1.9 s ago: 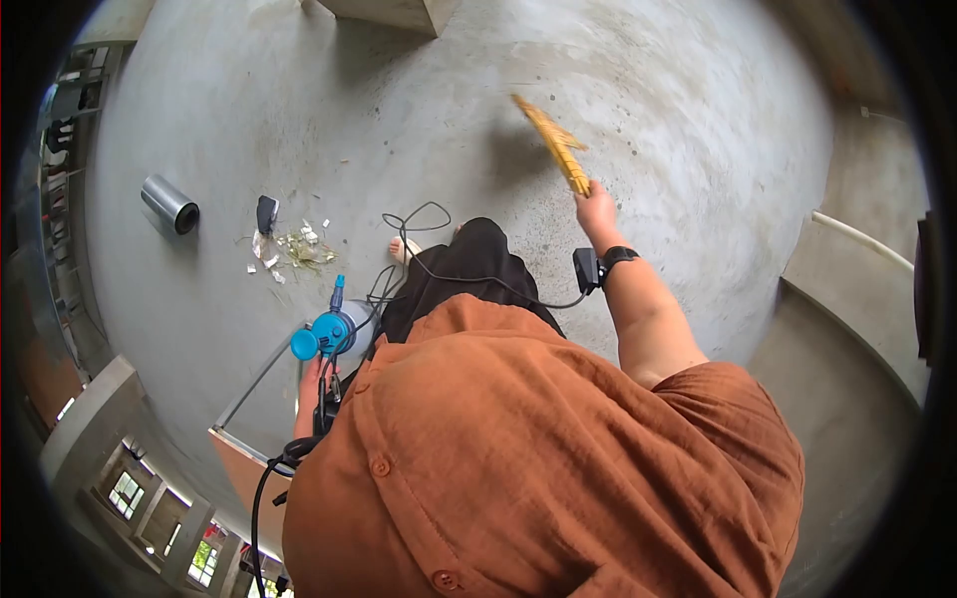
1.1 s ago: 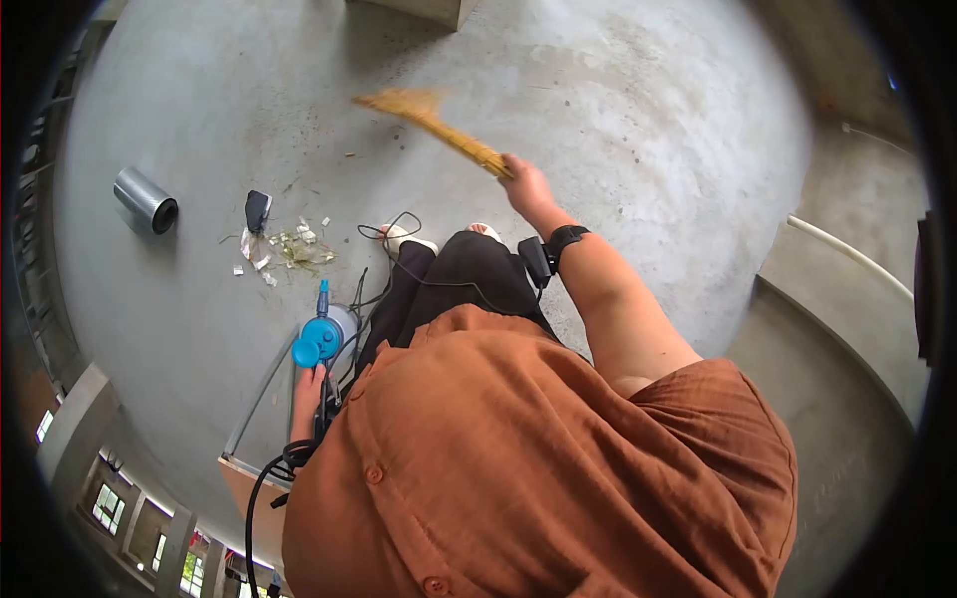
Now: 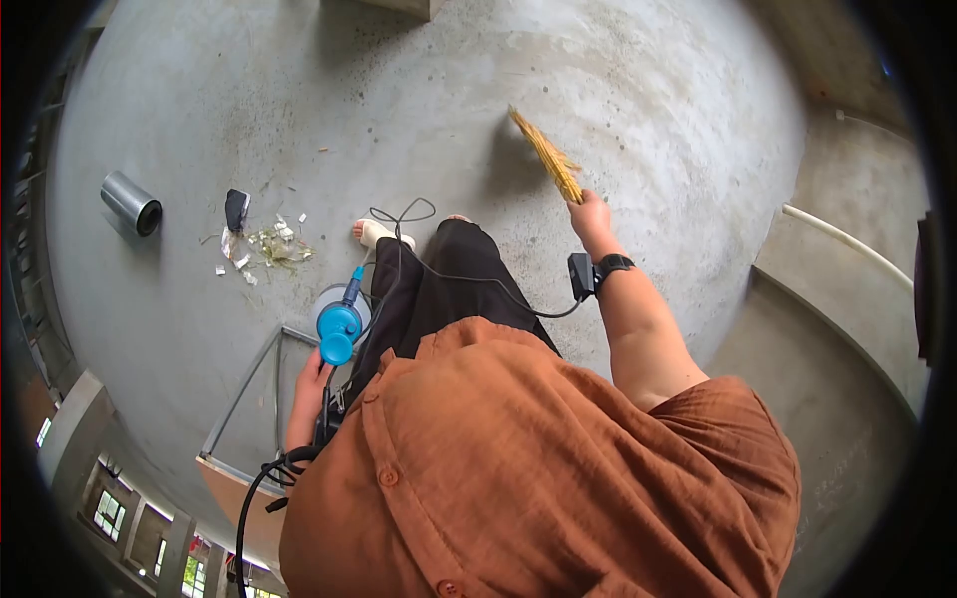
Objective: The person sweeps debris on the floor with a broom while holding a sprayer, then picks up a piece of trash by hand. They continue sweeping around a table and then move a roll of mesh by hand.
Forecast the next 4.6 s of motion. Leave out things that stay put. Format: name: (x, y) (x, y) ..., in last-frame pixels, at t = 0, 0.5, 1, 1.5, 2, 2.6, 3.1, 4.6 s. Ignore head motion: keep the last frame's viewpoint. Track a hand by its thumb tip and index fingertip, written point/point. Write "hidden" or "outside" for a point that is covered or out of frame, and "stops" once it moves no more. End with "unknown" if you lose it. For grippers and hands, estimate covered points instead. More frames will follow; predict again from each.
straw hand broom: (549, 155) (490, 152) (384, 147) (318, 113) (240, 185) (417, 109) (444, 117) (164, 98)
blue and white pump sprayer: (339, 321) (329, 336) (310, 351) (272, 359) (270, 352) (258, 326) (290, 307) (177, 252)
left hand: (331, 362)/(329, 350) (323, 371)/(322, 363) (309, 380)/(315, 377) (279, 385)/(285, 381) (268, 375)/(281, 377) (261, 353)/(267, 349) (282, 334)/(294, 333) (175, 275)/(189, 276)
right hand: (569, 201)/(578, 197) (531, 202)/(541, 191) (391, 175)/(403, 169) (347, 131)/(362, 122) (277, 179)/(286, 166) (453, 154)/(468, 145) (499, 137)/(510, 130) (187, 64)/(199, 60)

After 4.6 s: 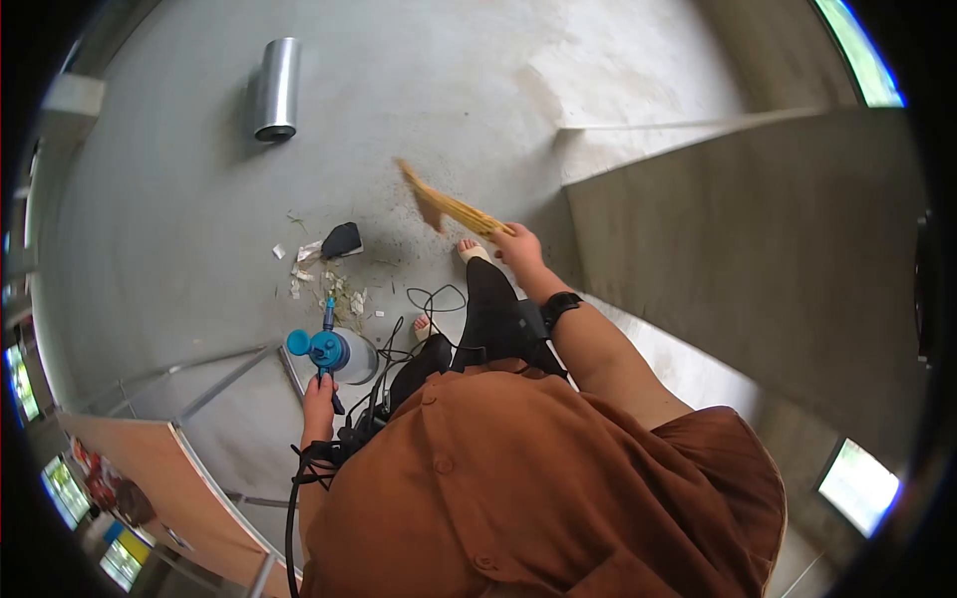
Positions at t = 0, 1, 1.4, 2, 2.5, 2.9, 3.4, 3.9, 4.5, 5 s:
straw hand broom: (446, 205) (490, 96) (386, 126) (411, 87) (345, 80) (231, 124) (176, 155) (188, 170) (226, 191) (244, 196)
blue and white pump sprayer: (336, 351) (356, 327) (311, 286) (287, 233) (262, 232) (235, 210) (194, 190) (203, 205) (228, 214) (244, 219)
left hand: (326, 375)/(334, 383) (350, 348)/(364, 356) (304, 306)/(318, 312) (277, 257)/(287, 259) (256, 248)/(270, 253) (224, 227)/(231, 238) (190, 194)/(198, 205) (211, 190)/(211, 209) (233, 193)/(236, 213) (246, 193)/(247, 213)
right hand: (496, 233)/(499, 229) (508, 108)/(521, 113) (423, 136)/(427, 133) (442, 94)/(455, 89) (344, 93)/(356, 92) (266, 97)/(278, 97) (186, 141)/(195, 139) (196, 187)/(199, 180) (244, 142)/(245, 142) (288, 146)/(287, 151)

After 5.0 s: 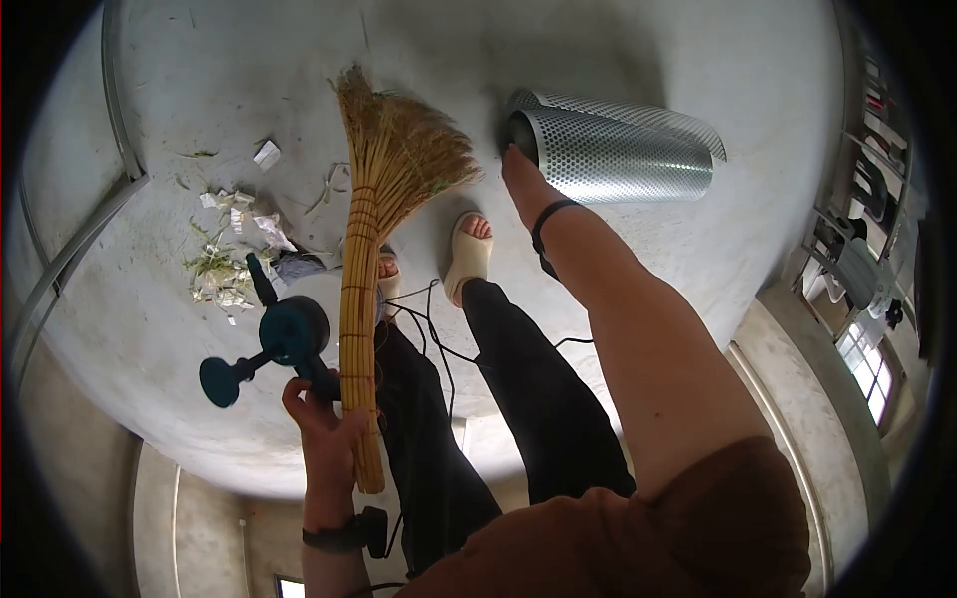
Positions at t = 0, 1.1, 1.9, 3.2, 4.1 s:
straw hand broom: (366, 224) (379, 217) (398, 242) (551, 104) (620, 207)
blue and white pump sprayer: (296, 329) (317, 315) (313, 333) (389, 312) (427, 404)
roll of silver metal mesh: (613, 152) (616, 158) (607, 173) (690, 178) (675, 203)
left hand: (363, 412)/(314, 378) (367, 406)/(320, 373) (358, 430)/(315, 389) (409, 509)/(263, 407) (411, 539)/(313, 472)
right hand: (495, 172)/(486, 156) (516, 183)/(517, 177) (567, 243)/(567, 238) (720, 269)/(724, 264) (696, 299)/(700, 296)

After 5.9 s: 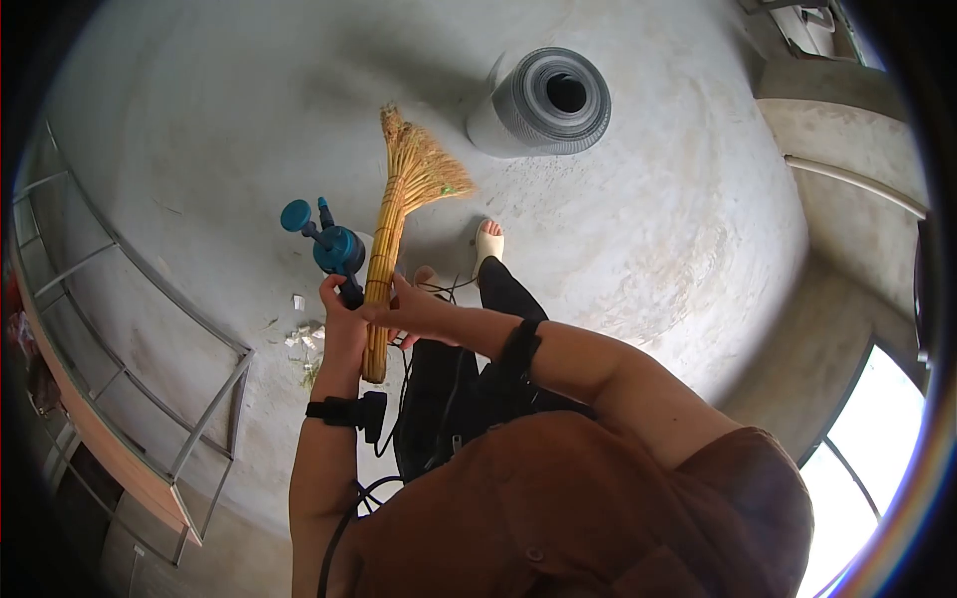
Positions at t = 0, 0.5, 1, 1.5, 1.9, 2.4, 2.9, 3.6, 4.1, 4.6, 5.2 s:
straw hand broom: (396, 209) (383, 218) (438, 180) (405, 84) (387, 117) (356, 143) (474, 178) (542, 233) (674, 328) (648, 281) (647, 259)
blue and white pump sprayer: (341, 250) (339, 253) (352, 253) (325, 265) (333, 276) (327, 283) (334, 288) (359, 280) (379, 296) (389, 291) (365, 268)
left hand: (377, 304)/(346, 280) (352, 289)/(345, 278) (352, 294)/(345, 288) (324, 299)/(312, 298) (328, 309)/(317, 307) (324, 313)/(315, 312) (325, 314)/(318, 311) (334, 308)/(335, 298) (348, 310)/(349, 303) (356, 311)/(354, 303) (333, 298)/(332, 282)
right hand: (375, 316)/(387, 286) (359, 301)/(377, 276) (434, 220)/(440, 220) (423, 132)/(431, 124) (433, 161)/(433, 160) (402, 184)/(403, 182) (472, 235)/(478, 228) (567, 296)/(576, 305) (650, 361)/(651, 367) (655, 326)/(655, 334) (658, 327)/(657, 333)

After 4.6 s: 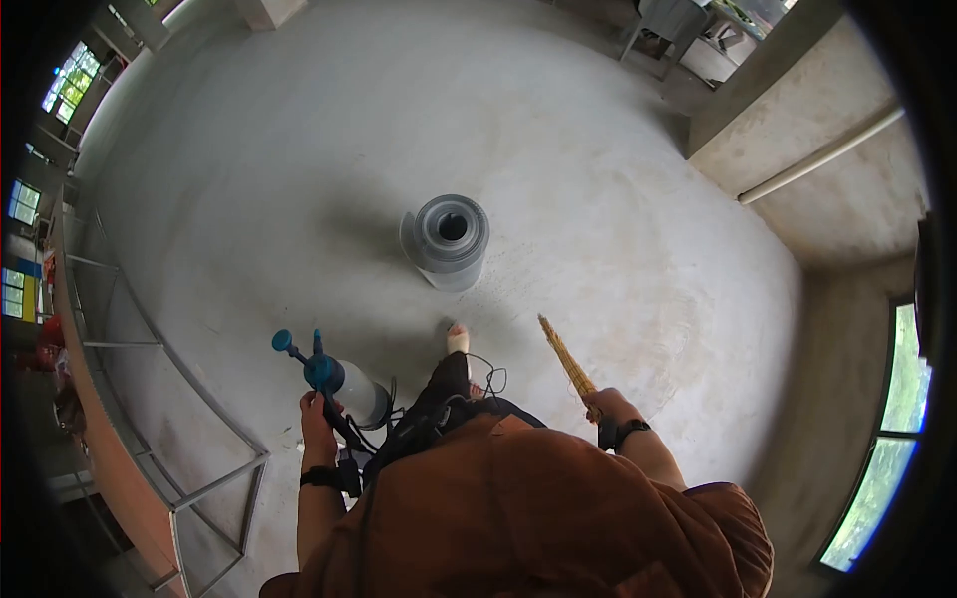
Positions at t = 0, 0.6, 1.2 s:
straw hand broom: (568, 362) (548, 342) (548, 338)
blue and white pump sprayer: (339, 383) (319, 364) (311, 385)
left hand: (316, 393)/(318, 391) (298, 381)/(300, 373) (292, 400)/(288, 383)
right hand: (584, 399)/(587, 407) (569, 396)/(573, 402) (570, 363)/(573, 372)

